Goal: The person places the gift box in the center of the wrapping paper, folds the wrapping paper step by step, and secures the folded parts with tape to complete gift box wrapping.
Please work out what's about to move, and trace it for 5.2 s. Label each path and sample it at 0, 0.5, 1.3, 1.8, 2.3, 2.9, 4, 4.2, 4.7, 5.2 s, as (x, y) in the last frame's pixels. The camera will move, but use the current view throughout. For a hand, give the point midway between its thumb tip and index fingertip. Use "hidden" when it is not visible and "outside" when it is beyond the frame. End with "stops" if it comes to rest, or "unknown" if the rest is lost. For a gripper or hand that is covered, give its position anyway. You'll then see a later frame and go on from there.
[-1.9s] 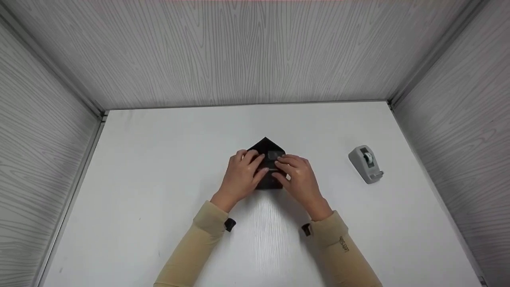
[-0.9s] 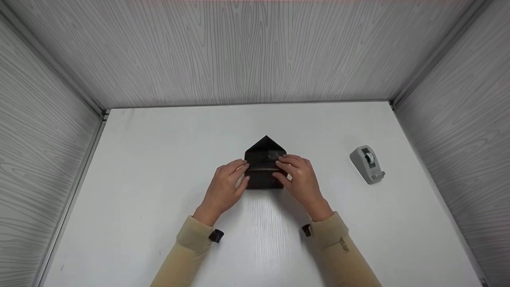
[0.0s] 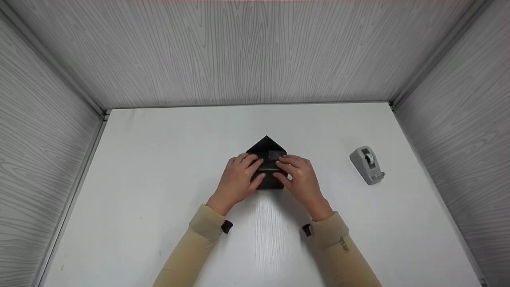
left hand: (260, 163) (265, 160) (251, 151) (250, 148) (250, 148) (252, 145) (256, 141) stops

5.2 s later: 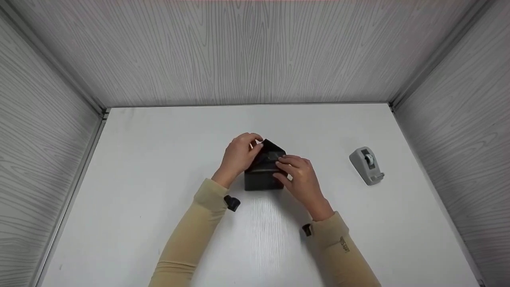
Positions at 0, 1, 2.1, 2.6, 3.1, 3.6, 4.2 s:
left hand: (260, 139) (259, 158) (260, 166) (257, 164) stops

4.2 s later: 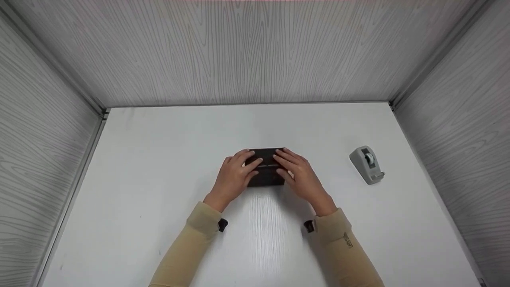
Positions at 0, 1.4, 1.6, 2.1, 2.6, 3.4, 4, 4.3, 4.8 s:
right hand: (273, 159) (375, 166) (373, 166) (373, 166) (374, 163) (377, 167) (380, 175) stops

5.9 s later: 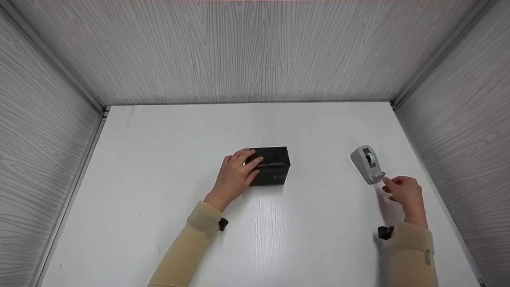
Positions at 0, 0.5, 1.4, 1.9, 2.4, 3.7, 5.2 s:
small piece of clear tape: (383, 176) (326, 183) (266, 162) stops
right hand: (379, 178) (321, 179) (265, 165) (264, 163) (263, 163) (263, 160) (262, 167)

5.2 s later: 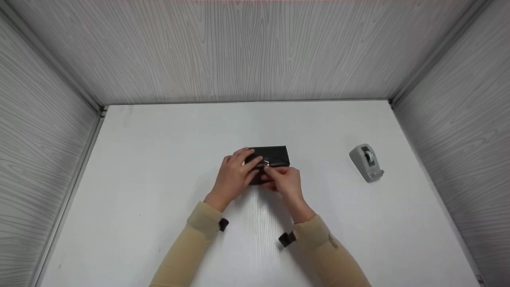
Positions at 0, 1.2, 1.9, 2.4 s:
left hand: (256, 160) (257, 160) (253, 159) (246, 158)
right hand: (262, 166) (263, 169) (287, 159) (282, 153)

